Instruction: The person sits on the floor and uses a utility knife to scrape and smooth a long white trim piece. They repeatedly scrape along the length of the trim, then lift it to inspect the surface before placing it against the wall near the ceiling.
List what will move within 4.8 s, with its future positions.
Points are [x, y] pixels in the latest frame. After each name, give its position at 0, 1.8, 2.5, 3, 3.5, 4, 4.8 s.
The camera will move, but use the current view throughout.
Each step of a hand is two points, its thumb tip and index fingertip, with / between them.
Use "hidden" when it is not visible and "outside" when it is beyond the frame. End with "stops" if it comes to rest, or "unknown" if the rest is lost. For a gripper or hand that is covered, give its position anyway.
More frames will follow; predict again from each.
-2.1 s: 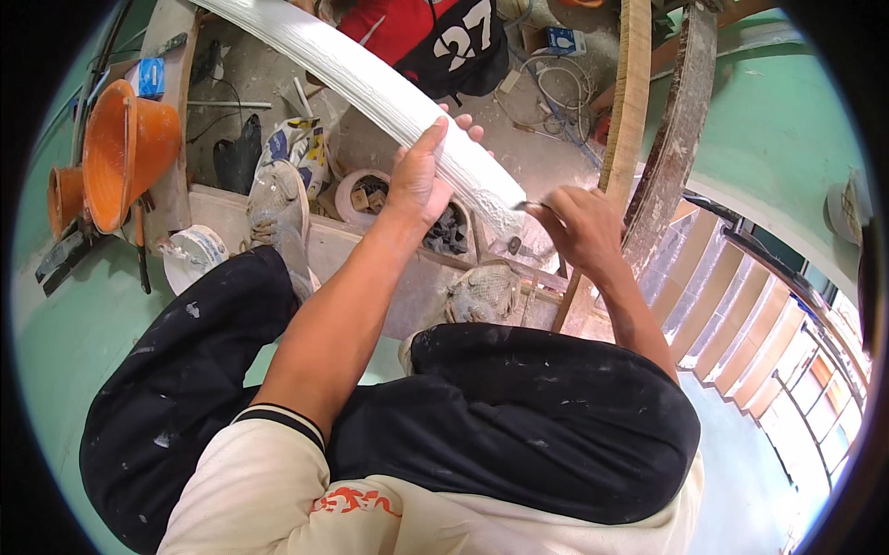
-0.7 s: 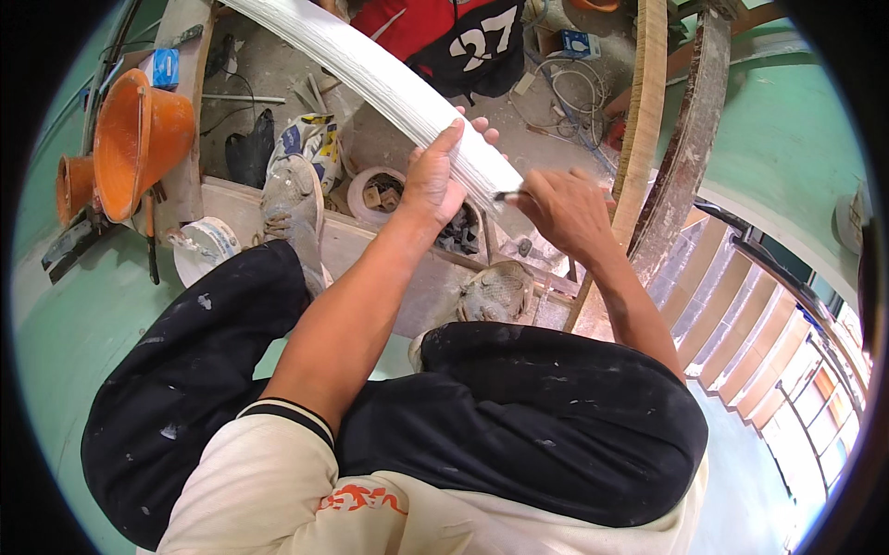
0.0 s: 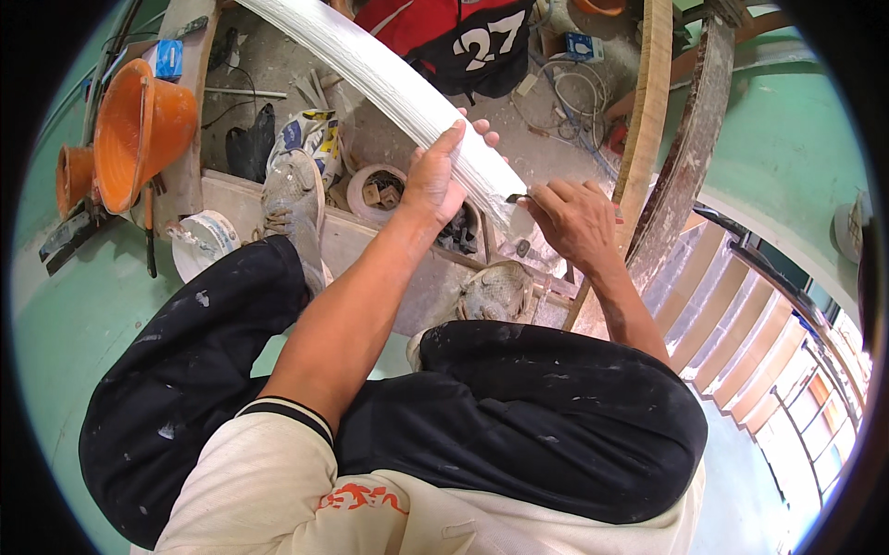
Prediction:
utility knife: [529, 200] [552, 232] [530, 208] [544, 227] [555, 238] [549, 237] [514, 178]
right hand: [529, 206]/[542, 203] [546, 236]/[558, 232] [524, 211]/[537, 208] [534, 227]/[546, 223] [543, 239]/[552, 237] [543, 229]/[558, 230] [511, 187]/[534, 185]

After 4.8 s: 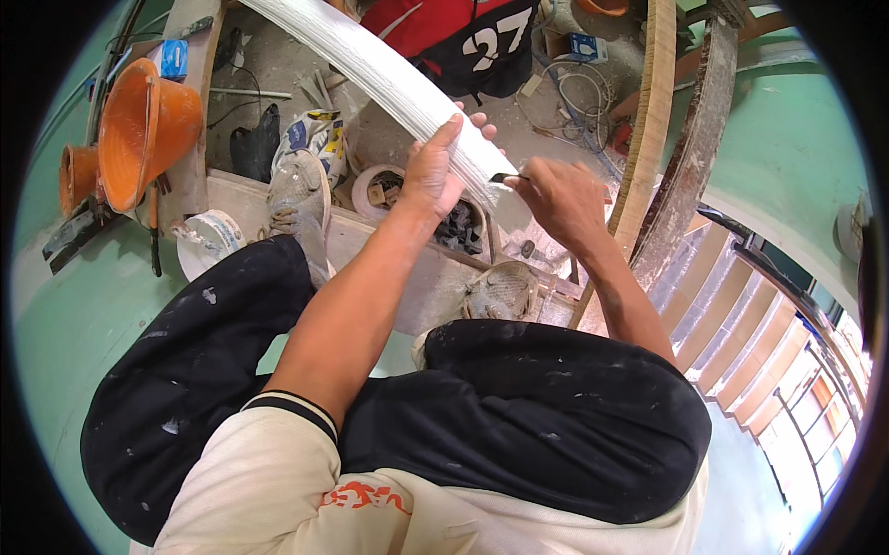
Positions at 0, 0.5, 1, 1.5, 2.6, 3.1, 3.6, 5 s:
long white trim piece: [386, 75] [383, 78] [382, 80] [382, 79] [366, 75] [376, 83] stops
utility knife: [517, 179] [513, 185] [529, 219] [517, 187] [544, 198] [520, 195] [519, 192] [538, 219]
left hand: [459, 120]/[457, 109] [459, 120]/[457, 111] [457, 121]/[454, 111] [454, 120]/[453, 109] [464, 137]/[459, 117] stops
right hand: [514, 188]/[537, 186] [512, 197]/[534, 193] [526, 217]/[545, 209] [517, 193]/[532, 189] [543, 203]/[558, 201] [520, 204]/[534, 199] [519, 200]/[533, 195] [536, 224]/[551, 224]

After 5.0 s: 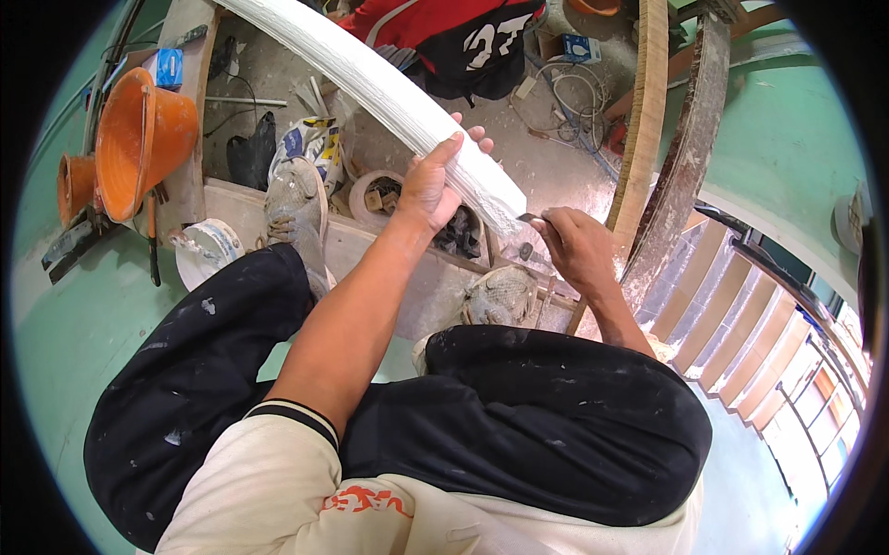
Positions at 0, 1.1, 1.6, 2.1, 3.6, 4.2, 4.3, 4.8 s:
utility knife: [539, 221] [529, 213] [519, 199] [528, 210] [527, 214] [532, 214] [522, 211] [535, 227]
right hand: [537, 226]/[552, 226] [522, 219]/[542, 215] [516, 207]/[537, 208] [524, 214]/[544, 213] [519, 219]/[541, 217] [527, 222]/[549, 224] [520, 220]/[544, 221] [528, 227]/[550, 226]

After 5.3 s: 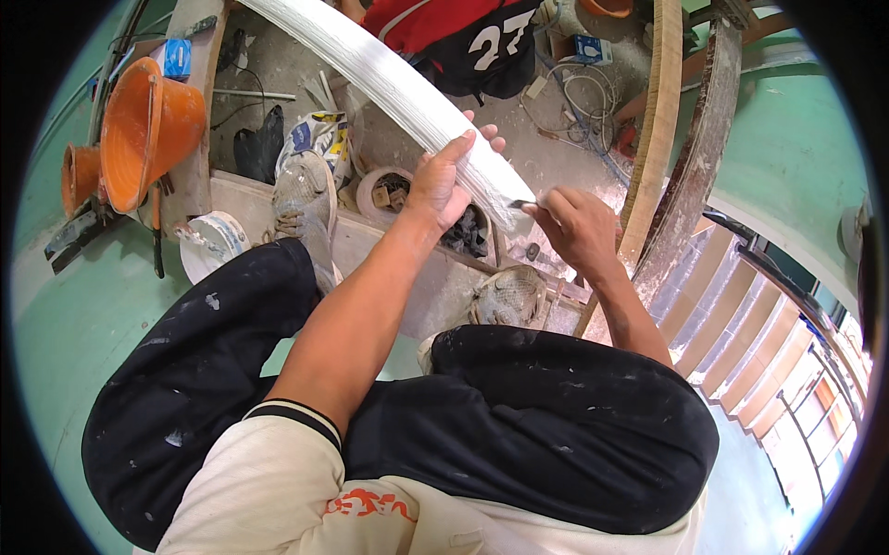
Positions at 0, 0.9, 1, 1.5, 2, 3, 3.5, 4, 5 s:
long white trim piece: [393, 86] [397, 86] [399, 85] [394, 84] [393, 84] [398, 89] [347, 47] [309, 22] [334, 100]
utility knife: [533, 207] [553, 245] [561, 244] [544, 220] [546, 245] [536, 200] [552, 225] [545, 202] [581, 224]
left hand: [473, 135]/[468, 115] [474, 134]/[468, 116] [474, 134]/[468, 115] [474, 132]/[467, 113] [473, 134]/[469, 116] [473, 135]/[467, 117] [456, 126]/[467, 121] [398, 84]/[410, 92] [272, 42]/[293, 30]
right hand: [532, 214]/[554, 215] [543, 242]/[564, 245] [546, 240]/[568, 244] [542, 227]/[561, 234] [539, 242]/[562, 250] [531, 209]/[551, 206] [531, 236]/[551, 224] [521, 208]/[533, 217] [558, 210]/[564, 222]

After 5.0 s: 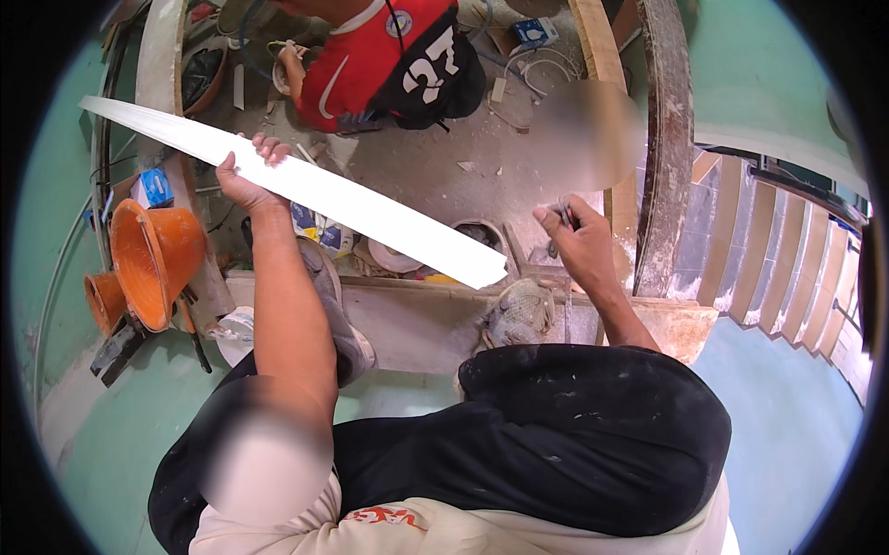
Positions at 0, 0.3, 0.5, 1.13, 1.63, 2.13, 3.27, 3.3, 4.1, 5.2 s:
long white trim piece: [303, 185] [303, 186] [300, 183] [317, 183] [313, 159] [297, 161] [346, 170] [345, 170] [345, 173] hidden
utility knife: [563, 222] [547, 226] [541, 241] [518, 261] [524, 259] [524, 263] [484, 226] [483, 226] [485, 229] [497, 233]
left hand: [228, 156]/[242, 136] [218, 158]/[239, 134] [216, 159]/[238, 136] [201, 144]/[233, 142] [231, 122]/[246, 118] [255, 128]/[269, 124] [420, 193]/[414, 171] stops
right hand: [534, 217]/[547, 225] [529, 230]/[535, 230] [526, 249]/[520, 235] [501, 284]/[497, 268] [501, 276]/[506, 270] [501, 275]/[506, 276] [490, 230]/[502, 219] [489, 230]/[500, 219] [495, 234]/[508, 227] [495, 237]/[507, 230]

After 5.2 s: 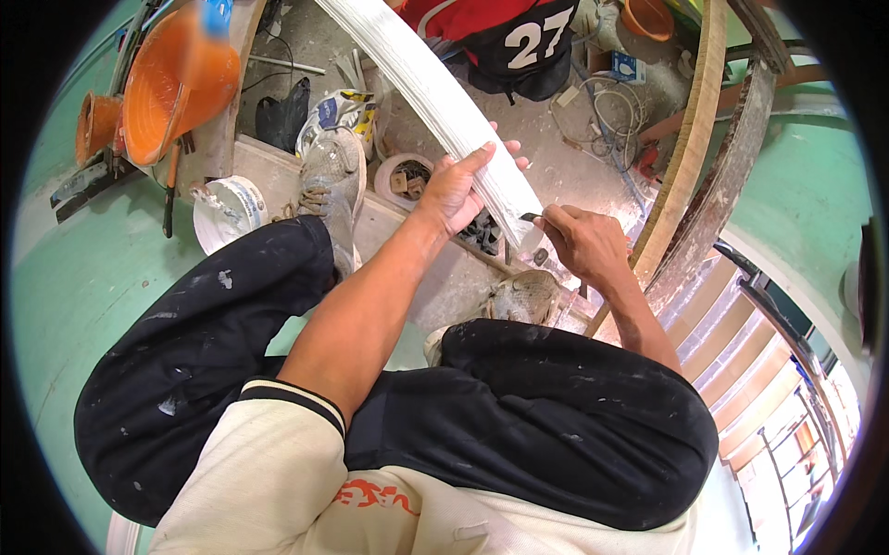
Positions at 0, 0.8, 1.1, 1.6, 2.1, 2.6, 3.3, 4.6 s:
long white trim piece: hidden [435, 93] [434, 94] [435, 94] [435, 92] [433, 93] [436, 93] [438, 59]
utility knife: [543, 221] [544, 218] [545, 224] [536, 209] [529, 200] [541, 215] [549, 230] [539, 250]
right hand: [540, 223]/[552, 222] [542, 224]/[555, 225] [539, 223]/[553, 221] [536, 218]/[550, 217] [531, 209]/[547, 210] [534, 218]/[550, 218] [542, 231]/[558, 232] [527, 252]/[530, 257]

